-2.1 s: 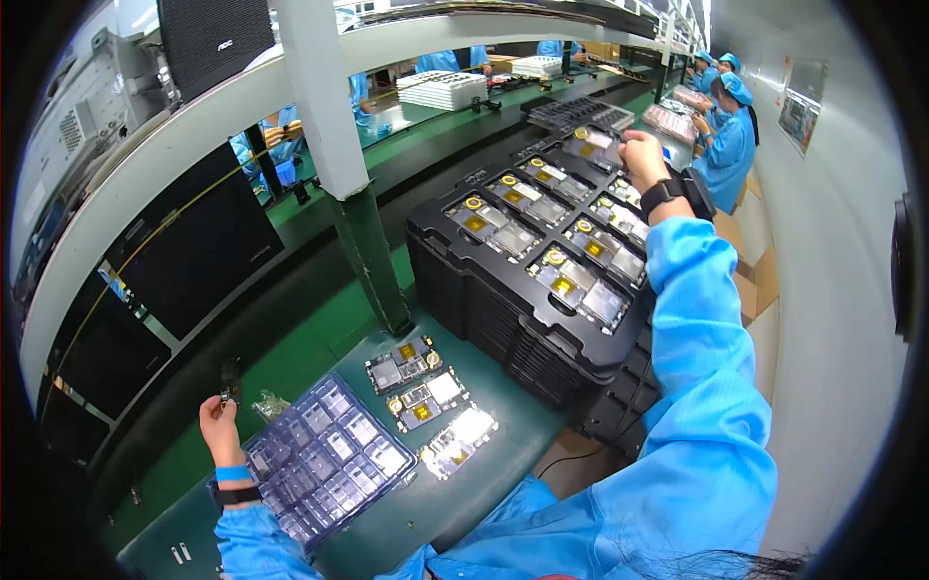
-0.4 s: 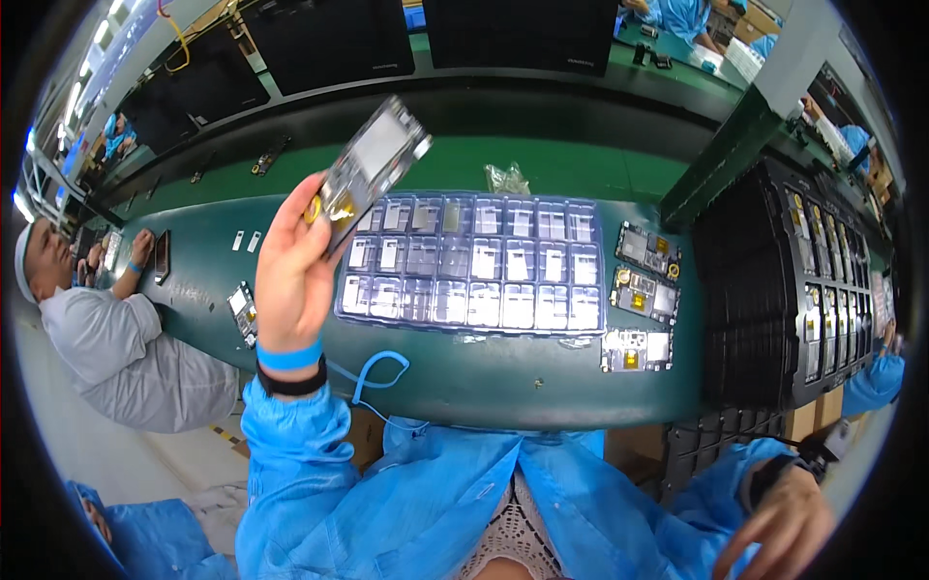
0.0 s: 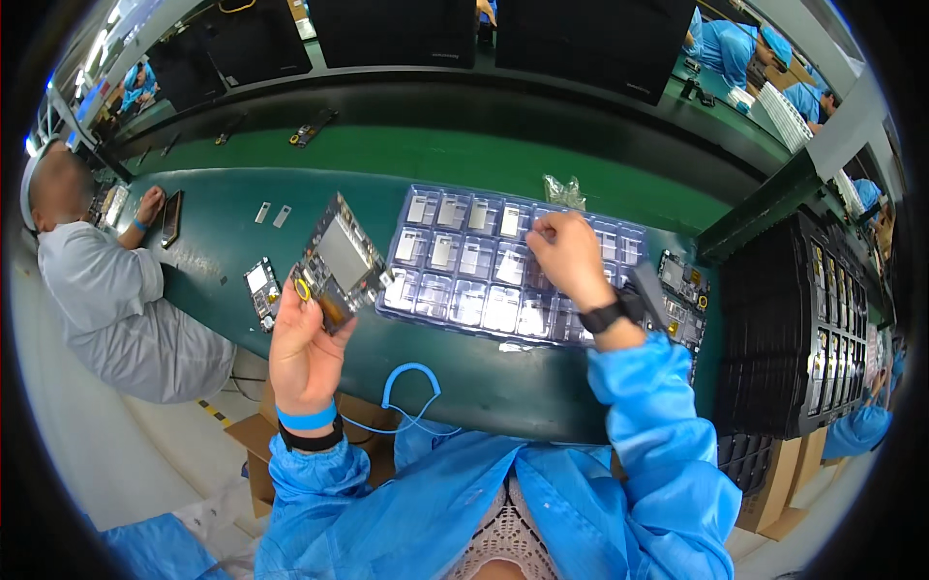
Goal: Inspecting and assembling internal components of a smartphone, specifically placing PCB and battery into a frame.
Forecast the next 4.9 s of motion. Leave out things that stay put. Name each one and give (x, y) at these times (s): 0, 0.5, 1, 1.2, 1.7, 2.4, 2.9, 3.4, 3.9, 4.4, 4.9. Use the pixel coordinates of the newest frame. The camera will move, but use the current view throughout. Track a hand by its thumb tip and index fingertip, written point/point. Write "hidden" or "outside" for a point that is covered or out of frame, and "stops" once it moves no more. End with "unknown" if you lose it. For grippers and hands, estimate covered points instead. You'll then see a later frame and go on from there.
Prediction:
phone circuit board with yellow ring: (340, 264) (387, 274) (513, 330) (531, 341) (545, 347) (547, 348) (548, 347) (561, 342) (563, 348) (561, 358) (577, 351)
small metal shield cover: hidden (498, 216) (549, 331) (543, 333) (553, 340) (556, 343) (556, 348) (557, 347) (557, 348) (556, 355) (575, 342)
left hand: (309, 307)/(308, 259) (356, 308)/(336, 270) (494, 355)/(480, 300) (519, 365)/(508, 310) (536, 368)/(529, 315) (540, 371)/(533, 318) (538, 352)/(532, 326) (538, 351)/(531, 329) (540, 349)/(531, 325) (540, 355)/(531, 333) (557, 345)/(554, 317)
right hand: (530, 236)/(541, 230) (501, 225)/(519, 217) (559, 331)/(557, 319) (560, 338)/(561, 323) (569, 340)/(571, 329) (569, 341)/(573, 331) (572, 344)/(582, 336) (575, 346)/(588, 341) (577, 341)/(605, 314) (571, 350)/(589, 341) (590, 347)/(602, 330)

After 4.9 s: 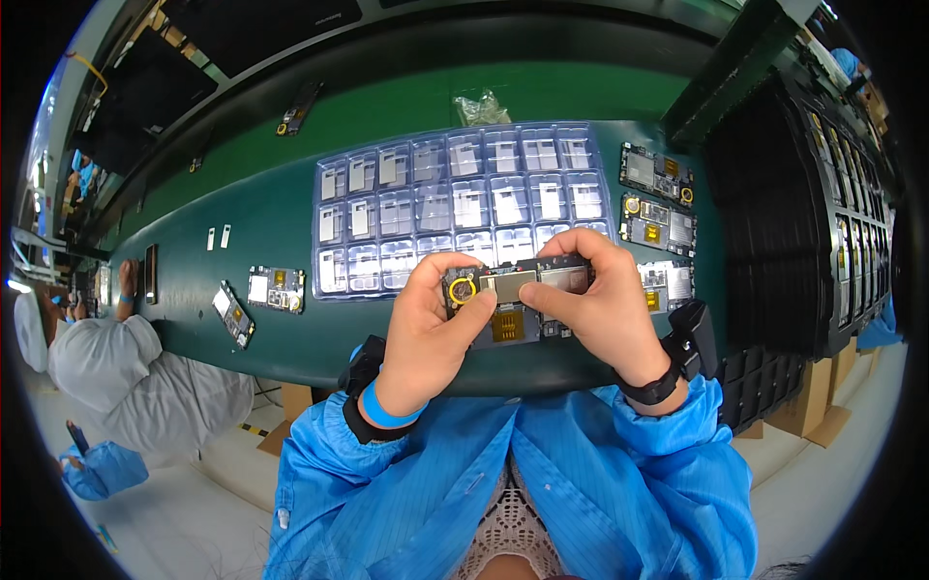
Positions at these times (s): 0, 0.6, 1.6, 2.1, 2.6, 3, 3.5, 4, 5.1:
phone circuit board with yellow ring: (517, 297) (827, 268) (872, 255) (873, 252) hidden hidden hidden hidden hidden
phone circuit board with yellow ring: (299, 110) (299, 110) (306, 92) (309, 86) (229, 54) (214, 135) (181, 279) (266, 301) (431, 308)
small metal shield cover: (512, 287) (834, 252) hidden hidden hidden hidden hidden hidden hidden
small metal shield cover: hidden hidden hidden hidden hidden hidden hidden (392, 151) (472, 298)
left hand: (489, 296)/(479, 263) (410, 112)/(398, 102) (301, 122)/(283, 129) (289, 97)/(281, 101) (196, 110)/(210, 87) (169, 249)/(179, 190) (188, 329)/(187, 299) (290, 314)/(283, 283) (449, 325)/(445, 276)
right hand: (532, 290)/(547, 264) (863, 280)/(863, 251) (880, 265)/(880, 270) (880, 265)/(881, 257) unknown

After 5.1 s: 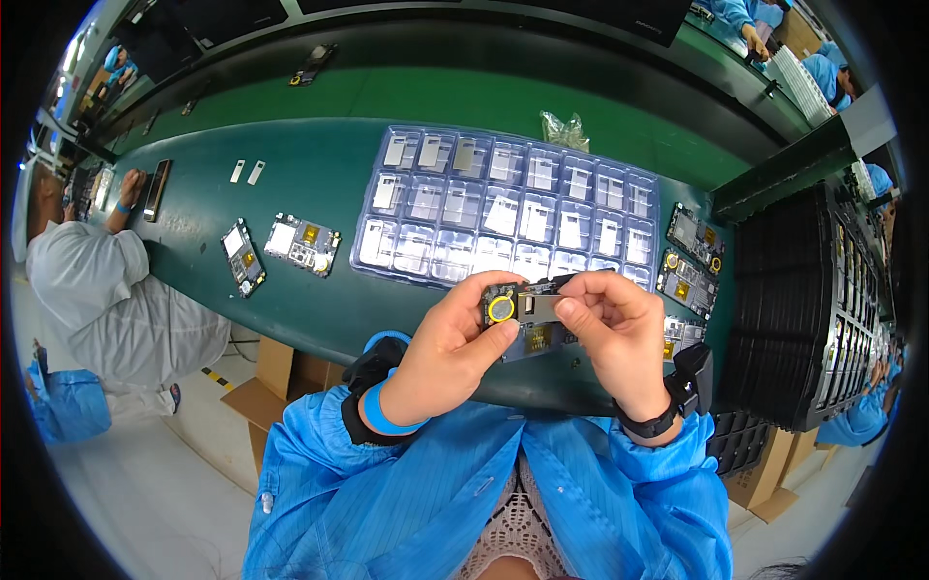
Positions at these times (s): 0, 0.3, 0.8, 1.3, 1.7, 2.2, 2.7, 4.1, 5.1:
phone circuit board with yellow ring: (540, 310) (540, 312) (543, 312) (544, 314) (545, 314) (547, 315) (552, 307) (568, 324) (890, 333)
small metal shield cover: (541, 307) (543, 307) (547, 307) (548, 309) (550, 309) (553, 309) (551, 313) (566, 315) hidden
left hand: (517, 329)/(522, 280) (519, 330)/(523, 282) (520, 327)/(526, 281) (526, 331)/(530, 284) (528, 331)/(534, 285) (530, 330)/(536, 284) (532, 317)/(529, 291) (546, 313)/(539, 289) (545, 110)/(536, 93)
right hand: (562, 304)/(561, 295) (562, 302)/(563, 296) (567, 302)/(568, 297) (570, 303)/(571, 298) (572, 304)/(574, 297) (574, 305)/(574, 300) (569, 309)/(582, 304) (581, 315)/(599, 298) unknown

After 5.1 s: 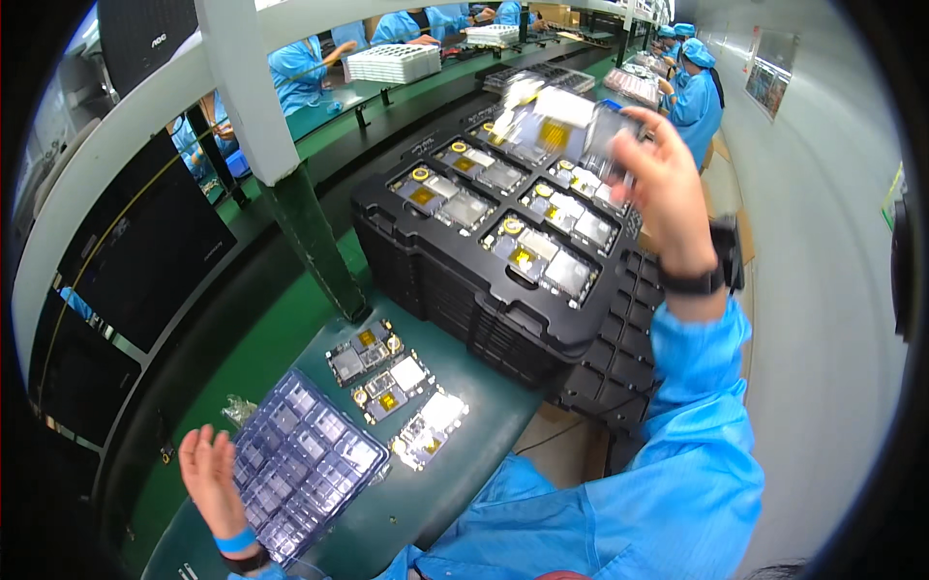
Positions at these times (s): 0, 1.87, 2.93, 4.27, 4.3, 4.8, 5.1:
phone circuit board with yellow ring: (164, 442) (141, 425) (239, 565) (278, 555) (280, 553) (287, 548) (289, 546)
left hand: (200, 444)/(194, 429) (141, 432)/(130, 437) outside/(229, 577) (290, 566)/(265, 549) (292, 565)/(267, 547) (299, 559)/(275, 540) unknown
right hand: (618, 141)/(620, 117) (454, 302)/(414, 214) (235, 472)/(238, 458) (282, 537)/(279, 529) (285, 535)/(281, 527) (294, 531)/(289, 521) (294, 530)/(290, 522)

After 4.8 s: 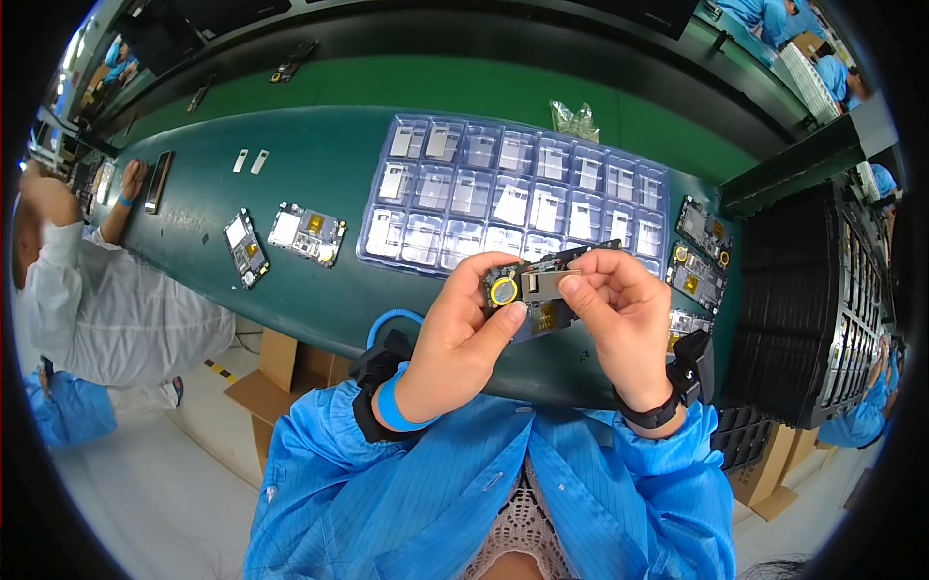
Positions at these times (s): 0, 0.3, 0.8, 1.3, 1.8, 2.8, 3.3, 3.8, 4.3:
phone circuit board with yellow ring: (546, 290) (548, 290) (549, 290) (551, 296) (553, 301) (573, 303) (612, 303) (837, 326) (863, 360)
small metal shield cover: (544, 286) (546, 285) (544, 296) (548, 300) (544, 299) (571, 292) (611, 292) (843, 314) hidden
right hand: (567, 281)/(571, 266) (569, 280)/(572, 268) (564, 290)/(576, 281) (567, 296)/(588, 286) (571, 294)/(612, 265) (585, 302)/(599, 279) (637, 300)/(643, 276) (843, 368)/(855, 336) (866, 385)/(868, 392)

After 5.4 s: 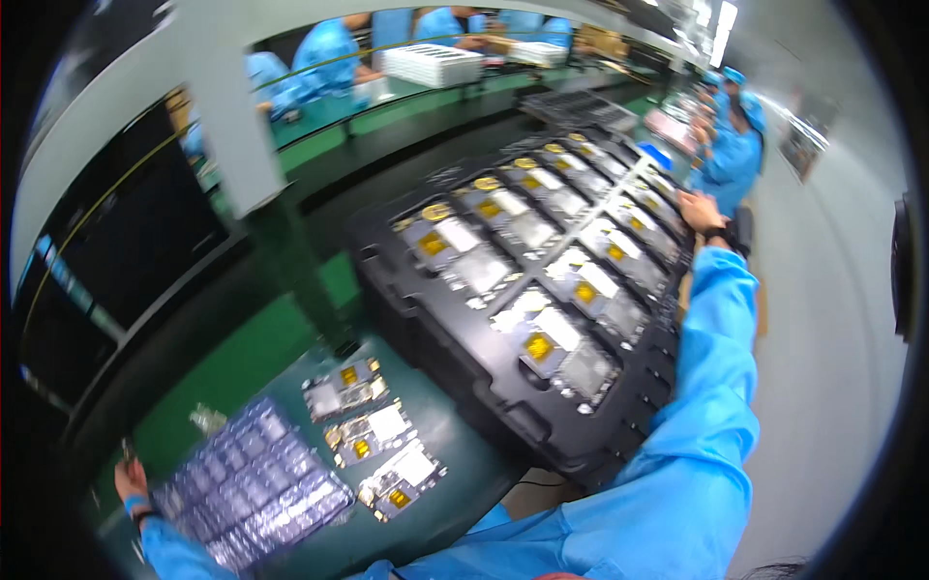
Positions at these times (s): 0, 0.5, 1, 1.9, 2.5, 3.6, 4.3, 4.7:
phone circuit board with yellow ring: (118, 427) (118, 427) (147, 374) hidden (270, 544) (286, 548) stops
small metal shield cover: hidden hidden hidden (175, 470) (237, 550) (268, 554) stops
left hand: (118, 454)/(122, 450) (137, 435)/(132, 448) (136, 406)/(124, 409) unknown

